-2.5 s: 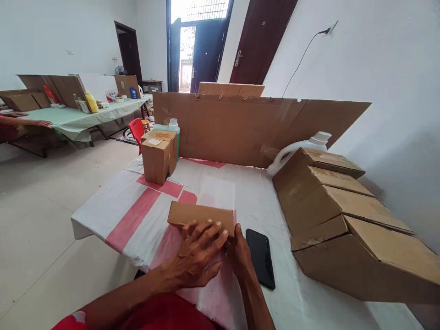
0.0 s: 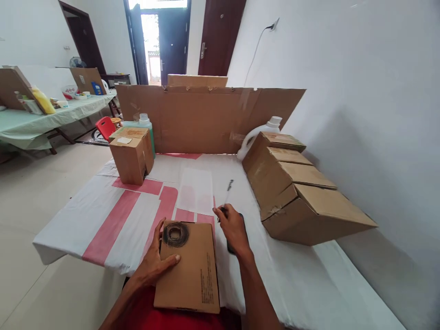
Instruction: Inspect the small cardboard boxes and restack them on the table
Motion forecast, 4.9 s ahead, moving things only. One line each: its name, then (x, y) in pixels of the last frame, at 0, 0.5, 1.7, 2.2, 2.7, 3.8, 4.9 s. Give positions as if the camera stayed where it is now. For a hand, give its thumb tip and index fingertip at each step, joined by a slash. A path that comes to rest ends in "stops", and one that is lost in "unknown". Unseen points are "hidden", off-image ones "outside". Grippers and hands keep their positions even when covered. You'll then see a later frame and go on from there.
flat cardboard box with printed text: (187, 266) (188, 270) hidden hidden hidden (172, 241) (165, 226)
pen with black grip: (210, 222) (211, 211) stops
black smartphone: (237, 229) (236, 224) (187, 269) (186, 265) (202, 265) (235, 225) (236, 229)

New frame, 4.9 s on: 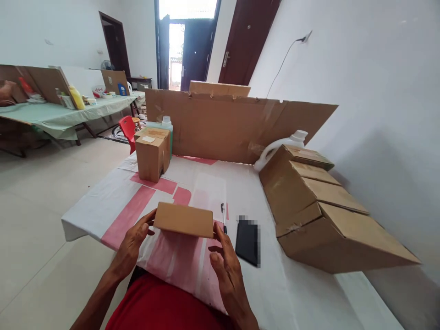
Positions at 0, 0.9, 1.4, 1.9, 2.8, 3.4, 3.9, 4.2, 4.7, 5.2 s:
flat cardboard box with printed text: (184, 221) (138, 168) (142, 170) stops
taped cardboard box with torn corner: (340, 240) (340, 240) (340, 240) (346, 245) (184, 202) (200, 207) (206, 209) (201, 212) (200, 238) (205, 243)
pen with black grip: (223, 217) (223, 217) (223, 217) (223, 217) (223, 217) (223, 217) (223, 217) (223, 217) (227, 217) (238, 207)
left hand: (148, 221)/(158, 210) (133, 175)/(125, 172) (198, 224)/(186, 203) (322, 245)/(300, 219) (167, 216)/(168, 207) (198, 244)/(195, 209) (192, 218)/(191, 189) (183, 196)/(184, 181) (214, 213)/(213, 202) (224, 236)/(215, 205)
right hand: (214, 248)/(216, 224) (147, 184)/(152, 171) (359, 263)/(384, 263) (364, 283)/(349, 265) (196, 231)/(201, 217) (231, 217)/(215, 214) (231, 226)/(222, 216) (225, 228)/(217, 226) (232, 231)/(225, 244) (231, 211)/(235, 223)

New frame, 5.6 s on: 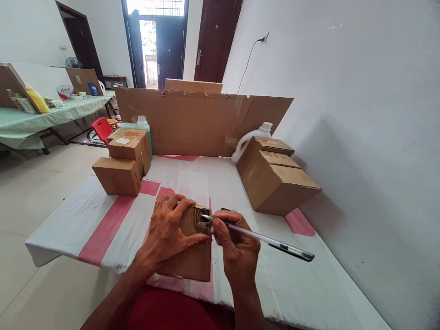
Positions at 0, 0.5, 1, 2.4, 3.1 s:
taped cardboard box with torn corner: (188, 246) (192, 248) (191, 247) (188, 251) (176, 246)
pen with black grip: (258, 237) (255, 241) (268, 237) (214, 242) hidden
black smartphone: (225, 212) (225, 212) (225, 212) (231, 226) (218, 252)
left hand: (206, 234)/(196, 206) (207, 233)/(198, 209) (209, 233)/(196, 207) (202, 234)/(193, 207) (181, 227)/(192, 207)
right hand: (216, 219)/(215, 220) (207, 221)/(206, 224) (220, 226)/(221, 235) (224, 224)/(227, 226) (238, 240)/(199, 239)

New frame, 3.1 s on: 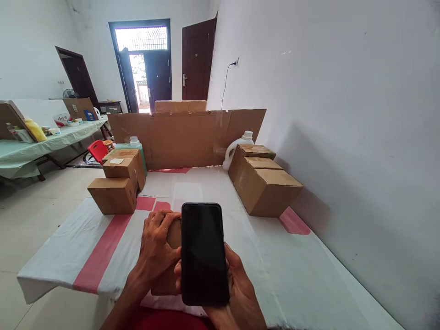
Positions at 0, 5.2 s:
taped cardboard box with torn corner: (170, 257) (97, 214)
small cardboard box with corner hole: (273, 192) (287, 182)
black smartphone: (203, 254) (234, 243)
right hand: (222, 241)/(187, 245) (297, 199)/(288, 196)

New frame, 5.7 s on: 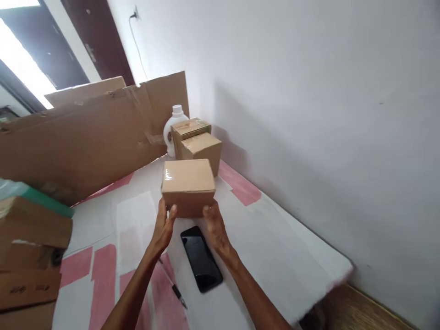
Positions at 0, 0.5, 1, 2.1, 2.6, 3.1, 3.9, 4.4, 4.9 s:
small cardboard box with corner hole: (188, 187) (88, 260) (99, 278) outside outside outside outside outside outside
pen with black grip: (173, 284) (173, 284) (173, 284) (173, 284) (173, 284) (173, 284) (226, 304) outside outside
right hand: (205, 205)/(206, 188) (116, 283)/(126, 246) (128, 263)/(130, 260) outside outside unknown

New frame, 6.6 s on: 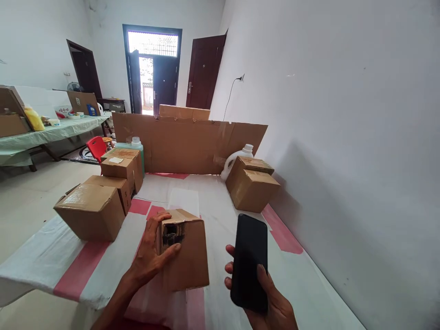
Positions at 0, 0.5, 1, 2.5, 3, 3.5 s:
small cardboard box with corner hole: (184, 250) (190, 247) (195, 244) (172, 218) (173, 232) (63, 292)
black smartphone: (250, 263) (168, 274) (171, 269) hidden hidden hidden
right hand: (258, 261)/(236, 249) (182, 254)/(151, 273) (184, 252)/(158, 251) unknown

